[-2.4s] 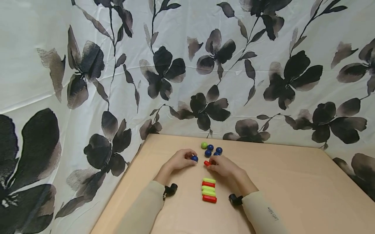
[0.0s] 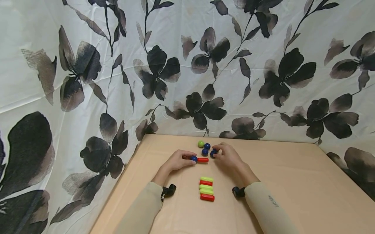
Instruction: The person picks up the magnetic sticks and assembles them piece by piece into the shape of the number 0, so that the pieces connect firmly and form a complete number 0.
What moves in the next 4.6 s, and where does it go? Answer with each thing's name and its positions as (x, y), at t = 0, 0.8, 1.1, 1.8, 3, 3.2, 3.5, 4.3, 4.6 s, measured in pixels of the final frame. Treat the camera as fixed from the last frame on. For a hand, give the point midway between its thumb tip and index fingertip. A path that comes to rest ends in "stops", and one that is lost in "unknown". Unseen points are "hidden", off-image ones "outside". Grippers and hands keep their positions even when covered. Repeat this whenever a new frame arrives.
left hand: (195, 160) (195, 159) (195, 159) (195, 159) (199, 158) (199, 158) (198, 157) (207, 166) (209, 178)
right hand: (212, 152) (212, 156) stops

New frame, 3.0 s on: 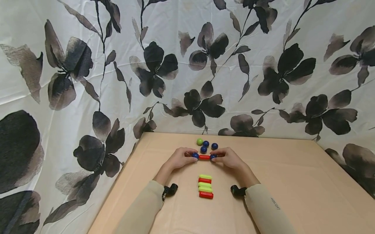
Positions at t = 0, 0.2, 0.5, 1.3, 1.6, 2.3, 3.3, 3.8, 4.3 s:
yellow-green magnetic stick: (206, 177) (206, 177) (206, 177) (206, 177) (207, 177) (207, 172) (195, 165) stops
left hand: (196, 156) (197, 157) (196, 156) (205, 165) (207, 177) (205, 173) (196, 166) stops

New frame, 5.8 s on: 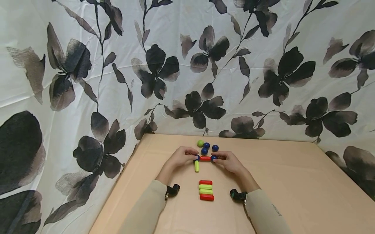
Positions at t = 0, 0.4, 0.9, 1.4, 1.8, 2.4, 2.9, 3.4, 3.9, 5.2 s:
red magnetic stick: (206, 183) (206, 183) (206, 183) (206, 183) (206, 183) (206, 177) (209, 179) (214, 175) (217, 172) (217, 169)
right hand: (212, 158) (212, 158) (211, 156) (205, 172) (202, 178) (203, 179) (204, 179) (208, 175) (211, 170) (213, 167)

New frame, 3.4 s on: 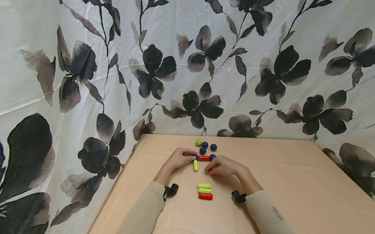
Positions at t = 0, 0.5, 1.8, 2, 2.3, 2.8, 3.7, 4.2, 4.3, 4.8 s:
red magnetic stick: (212, 174) (215, 170) (215, 167) stops
left hand: (195, 157) (195, 156) (195, 156) (195, 156) (195, 155) (195, 155) (200, 148) (206, 149) stops
right hand: (207, 173) (210, 169) (211, 165) (213, 159) (210, 157) stops

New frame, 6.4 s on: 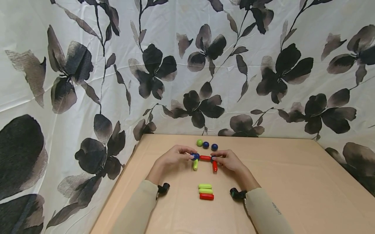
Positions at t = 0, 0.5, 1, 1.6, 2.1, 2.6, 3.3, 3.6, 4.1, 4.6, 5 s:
blue magnetic ball: (194, 157) (196, 165) (199, 171) (196, 172) stops
left hand: (194, 156) (197, 165) (200, 173) (198, 176) (198, 176) (198, 176) (196, 154) stops
right hand: (211, 158) (211, 158) (211, 158) (211, 157) (211, 157) (211, 157) (211, 156) (211, 157) (211, 156) (216, 146) (213, 145)

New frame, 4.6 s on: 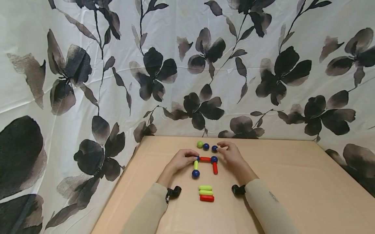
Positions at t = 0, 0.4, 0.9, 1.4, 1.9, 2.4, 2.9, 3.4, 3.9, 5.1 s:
blue magnetic ball: (214, 149) (215, 149) (215, 150) (217, 152) (219, 150) (217, 161) (214, 172) (215, 176) stops
right hand: (216, 147) (213, 147) (213, 149) (213, 152) (215, 150) (212, 161) (210, 175) (211, 180) stops

